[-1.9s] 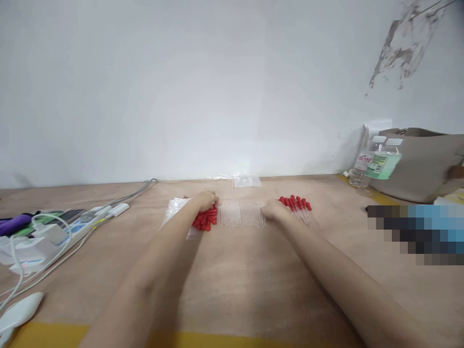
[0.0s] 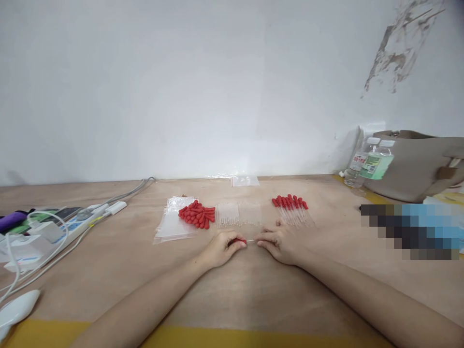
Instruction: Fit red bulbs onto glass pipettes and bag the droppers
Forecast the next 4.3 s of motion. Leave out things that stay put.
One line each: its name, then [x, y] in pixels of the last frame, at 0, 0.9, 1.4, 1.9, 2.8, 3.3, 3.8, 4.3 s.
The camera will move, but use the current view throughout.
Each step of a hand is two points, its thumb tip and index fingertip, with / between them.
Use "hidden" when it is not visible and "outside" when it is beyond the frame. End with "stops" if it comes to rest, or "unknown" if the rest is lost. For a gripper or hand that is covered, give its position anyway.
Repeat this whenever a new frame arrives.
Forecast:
red rubber bulb: [241, 241] [244, 234] [289, 199] hidden hidden hidden hidden hidden
red rubber bulb: hidden hidden hidden hidden hidden [236, 228] [238, 232] [239, 238]
glass pipette: hidden hidden hidden hidden [262, 212] [254, 227] [251, 234] [252, 238]
left hand: [246, 243]/[247, 244] [240, 240]/[241, 227] [239, 240]/[240, 236] [239, 240]/[239, 239] [210, 207]/[209, 209] [242, 232]/[241, 230] [242, 234]/[244, 235] [245, 240]/[246, 242]
right hand: [260, 241]/[255, 243] [259, 237]/[262, 246] [290, 204]/[293, 210] [262, 210]/[267, 215] [265, 215]/[266, 219] [261, 232]/[256, 231] [259, 237]/[255, 240] [258, 237]/[256, 242]

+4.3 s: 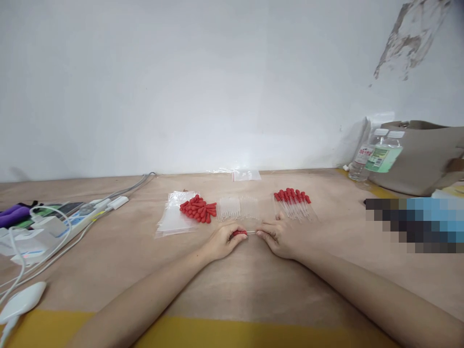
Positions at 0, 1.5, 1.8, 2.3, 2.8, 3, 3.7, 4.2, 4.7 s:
red rubber bulb: [240, 232] [239, 232] [239, 234] [242, 225] [280, 194] hidden hidden hidden hidden
left hand: [246, 235]/[247, 236] [246, 235]/[245, 233] [247, 237]/[247, 235] [245, 235]/[243, 219] [244, 235]/[243, 230] [244, 235]/[243, 230] [244, 235]/[244, 230] [212, 199]/[214, 201] [213, 199]/[214, 199]
right hand: [260, 232]/[257, 237] [259, 232]/[257, 235] [254, 233]/[259, 242] [259, 228]/[264, 236] [277, 196]/[283, 205] [277, 196]/[283, 205] [272, 205]/[272, 207] [268, 219]/[263, 215] [267, 220]/[261, 220]

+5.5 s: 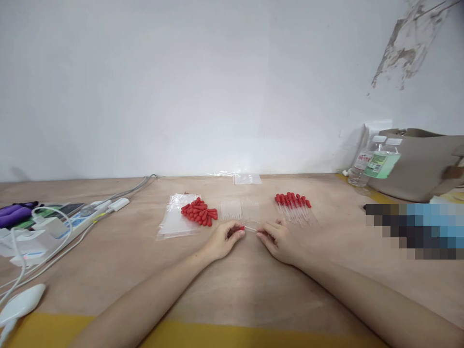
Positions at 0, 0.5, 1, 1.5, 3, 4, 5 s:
red rubber bulb: [239, 228] [243, 239] [241, 240] [241, 237] hidden hidden hidden
glass pipette: [253, 229] [254, 238] [252, 240] [254, 238] hidden hidden hidden
left hand: [244, 231]/[245, 233] [248, 242]/[249, 243] [248, 243]/[246, 243] [247, 241]/[246, 241] [244, 241]/[243, 234] [208, 199]/[205, 198] [228, 203]/[230, 202]
right hand: [261, 234]/[258, 236] [262, 237]/[258, 240] [257, 238]/[261, 248] [257, 237]/[259, 248] [273, 207]/[277, 210] [270, 217]/[271, 221] [270, 218]/[275, 225]

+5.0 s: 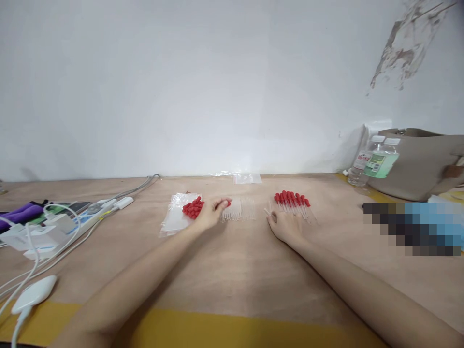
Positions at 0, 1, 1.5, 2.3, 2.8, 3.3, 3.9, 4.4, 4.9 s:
red rubber bulb: [227, 204] [239, 222] [240, 225] [240, 234] [241, 235] [269, 196] [271, 199] stops
glass pipette: [268, 213] [254, 226] [253, 227] [253, 234] [252, 235] [274, 204] hidden hidden hidden
left hand: [228, 201]/[230, 200] [243, 224]/[241, 221] [246, 229]/[247, 227] [249, 237]/[250, 238] [249, 239]/[253, 238] [245, 236]/[243, 227] [245, 238]/[244, 231] [218, 208]/[218, 209] [220, 204]/[219, 202]
right hand: [270, 216]/[274, 223] [260, 230]/[257, 232] [259, 230]/[256, 232] [258, 234]/[259, 240] [254, 235]/[257, 244] [275, 201]/[278, 209] [259, 208]/[263, 209] [257, 207]/[260, 207] [265, 219]/[262, 217]

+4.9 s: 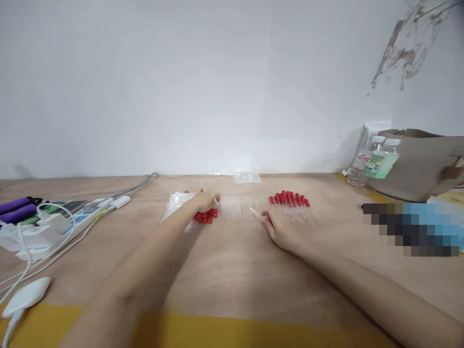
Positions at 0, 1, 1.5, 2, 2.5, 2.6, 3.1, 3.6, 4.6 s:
red rubber bulb: [215, 201] [238, 220] [239, 224] [241, 231] [241, 235] [241, 234] [262, 198] [272, 200] hidden
glass pipette: [257, 214] [256, 221] [251, 227] [254, 231] [251, 234] [251, 233] [271, 207] hidden hidden
left hand: [219, 203]/[218, 202] [243, 224]/[234, 223] [245, 228]/[243, 225] [246, 236]/[247, 236] [247, 237]/[248, 237] [247, 237]/[248, 237] [239, 233]/[239, 224] [239, 233]/[241, 232] [216, 214]/[217, 217]
right hand: [265, 220]/[261, 218] [263, 226]/[262, 230] [258, 233]/[258, 237] [261, 232]/[262, 237] [255, 231]/[263, 242] [255, 231]/[262, 243] [271, 209]/[276, 219] [273, 205]/[279, 210] [277, 217]/[273, 218]

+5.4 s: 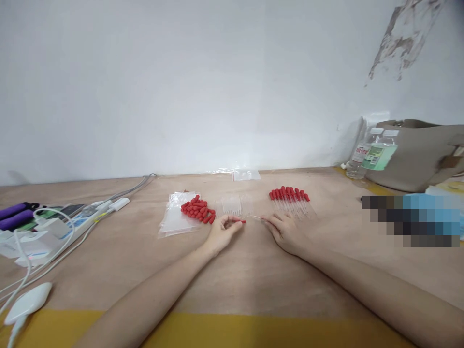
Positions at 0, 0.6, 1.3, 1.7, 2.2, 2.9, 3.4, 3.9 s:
red rubber bulb: [240, 220] [240, 222] [242, 229] [241, 233] [241, 229] [263, 205] [276, 190] hidden
glass pipette: [260, 218] [253, 221] [255, 230] [254, 233] [252, 229] hidden hidden hidden
left hand: [243, 223]/[242, 221] [243, 221]/[238, 219] [247, 230]/[246, 231] [249, 235]/[249, 236] [247, 234]/[248, 229] [245, 237]/[246, 231] [246, 237]/[247, 232] [218, 215]/[212, 215]
right hand: [269, 222]/[261, 219] [262, 225]/[256, 224] [260, 232]/[255, 233] [259, 232]/[256, 236] [255, 230]/[255, 238] unknown

